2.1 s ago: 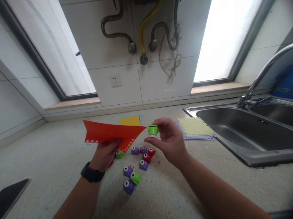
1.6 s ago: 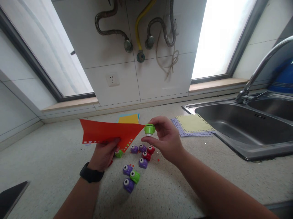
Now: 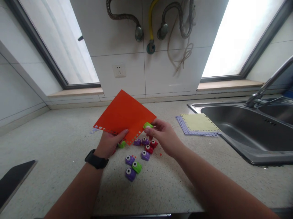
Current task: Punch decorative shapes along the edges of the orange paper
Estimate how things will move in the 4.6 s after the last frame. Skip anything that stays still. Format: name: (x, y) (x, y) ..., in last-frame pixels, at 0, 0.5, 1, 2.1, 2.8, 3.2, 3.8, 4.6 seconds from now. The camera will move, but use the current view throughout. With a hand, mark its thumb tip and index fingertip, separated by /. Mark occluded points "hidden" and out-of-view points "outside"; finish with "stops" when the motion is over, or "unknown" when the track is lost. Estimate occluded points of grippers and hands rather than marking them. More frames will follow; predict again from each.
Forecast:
green craft punch: (148, 127) (144, 129) (142, 130) (144, 133) (144, 132) (145, 132) (147, 129) hidden
left hand: (129, 129)/(124, 125) (129, 130)/(128, 127) (130, 131)/(129, 125) (132, 133)/(131, 127) (132, 133)/(131, 128) (133, 133)/(131, 128) (131, 132)/(129, 126) (129, 130)/(129, 125)
right hand: (143, 130)/(144, 126) (142, 129)/(142, 129) (141, 128)/(142, 130) (141, 130)/(144, 129) (142, 129)/(146, 130) (141, 130)/(146, 130) (146, 125)/(149, 127) (145, 134)/(147, 139)

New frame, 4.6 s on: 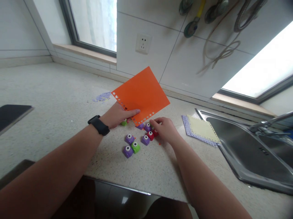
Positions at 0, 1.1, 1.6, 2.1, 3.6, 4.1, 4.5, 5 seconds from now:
orange paper sheet: (141, 96) (139, 93) (125, 79) (111, 74) (141, 103) (135, 126) (127, 130) (128, 131)
red craft punch: hidden (113, 124) (113, 124) (113, 124) (160, 113) (153, 123) (161, 115) (168, 112)
left hand: (141, 111)/(140, 106) (140, 108)/(139, 103) (131, 97)/(128, 93) (119, 88)/(115, 83) (144, 115)/(142, 114) (130, 120)/(135, 121) (125, 126)/(129, 125) (123, 128)/(124, 128)
right hand: (151, 121)/(151, 126) (157, 116)/(159, 125) (143, 126)/(141, 118) (132, 124)/(132, 122) (160, 117)/(162, 113) (153, 128)/(153, 124) (161, 117)/(163, 116) (167, 118)/(172, 111)

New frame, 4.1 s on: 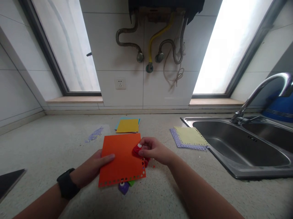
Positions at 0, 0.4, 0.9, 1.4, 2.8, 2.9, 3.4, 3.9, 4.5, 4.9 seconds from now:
orange paper sheet: (122, 158) (118, 164) (119, 165) (118, 166) (117, 163) (118, 163) (115, 164) (116, 166) stops
red craft punch: (137, 150) (142, 140) (145, 137) (142, 142) (138, 147) (137, 148) (136, 151) (134, 154) stops
left hand: (116, 155)/(123, 153) (114, 161)/(119, 158) (113, 163)/(115, 163) (111, 164)/(114, 163) (112, 163)/(114, 161) (112, 162)/(115, 158) (111, 159)/(117, 158) (111, 161)/(116, 159) stops
right hand: (137, 155)/(139, 150) (142, 143)/(146, 140) (144, 143)/(149, 134) (140, 151)/(143, 137) (136, 156)/(137, 144) (135, 154)/(135, 144) (135, 150)/(136, 152) (132, 153)/(135, 157) stops

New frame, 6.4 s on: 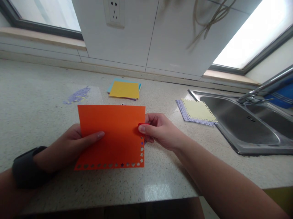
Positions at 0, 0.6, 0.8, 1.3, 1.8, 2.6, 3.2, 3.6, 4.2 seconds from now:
orange paper sheet: (112, 136) (112, 137) (112, 136) (113, 134) (113, 135) (102, 119) (79, 100) (81, 100) (95, 112)
red craft punch: (141, 127) (144, 128) (144, 126) (152, 111) (149, 121) (149, 123) hidden hidden hidden
purple craft punch: hidden hidden hidden hidden hidden hidden (129, 125) (129, 125) (139, 109)
left hand: (105, 132)/(111, 127) (107, 132)/(112, 129) (106, 132)/(111, 128) (106, 131)/(112, 128) (107, 131)/(114, 128) (95, 119)/(100, 113) (79, 107)/(80, 98) (80, 106)/(83, 101) (88, 112)/(92, 108)
right hand: (137, 128)/(142, 131) (137, 131)/(145, 131) (139, 127)/(146, 128) (150, 106)/(150, 112) (145, 117)/(146, 121) (147, 119)/(149, 124) (145, 121)/(142, 126) (135, 120)/(136, 122) (135, 111)/(138, 109)

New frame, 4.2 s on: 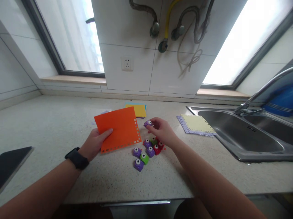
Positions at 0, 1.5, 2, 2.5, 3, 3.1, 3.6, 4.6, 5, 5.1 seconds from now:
orange paper sheet: (118, 129) (133, 151) (131, 148) stops
purple craft punch: (148, 125) (163, 127) (159, 128) (154, 134) stops
left hand: (115, 129)/(116, 126) (126, 149)/(125, 154) (126, 146)/(128, 145) (127, 144)/(129, 144) (126, 143)/(128, 144) stops
right hand: (145, 127)/(147, 125) (162, 136)/(163, 124) (158, 133)/(157, 125) (153, 135)/(151, 134) (152, 136)/(150, 138) stops

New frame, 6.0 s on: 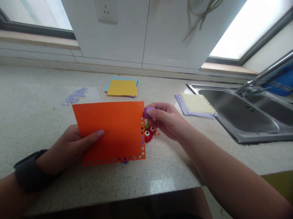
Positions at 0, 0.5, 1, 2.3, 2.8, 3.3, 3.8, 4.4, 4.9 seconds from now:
orange paper sheet: (112, 132) (112, 131) (113, 130) (98, 116) (59, 90) (66, 92) (63, 90) (68, 92) (76, 96)
purple craft punch: hidden hidden hidden hidden (91, 121) (91, 121) (108, 116) (125, 111) (122, 111)
left hand: (106, 129)/(111, 128) (107, 129)/(111, 125) (107, 127)/(112, 123) (94, 117)/(94, 113) (62, 97)/(60, 91) (63, 97)/(64, 94) (59, 95)/(63, 93) (63, 97)/(65, 94) (69, 99)/(73, 96)
right hand: (146, 111)/(145, 115) (147, 108)/(147, 111) (146, 113)/(145, 114) (147, 110)/(147, 112) (137, 126)/(134, 121) (119, 124)/(117, 117) (97, 131)/(90, 128) (125, 116)/(119, 110) (121, 115)/(119, 109)

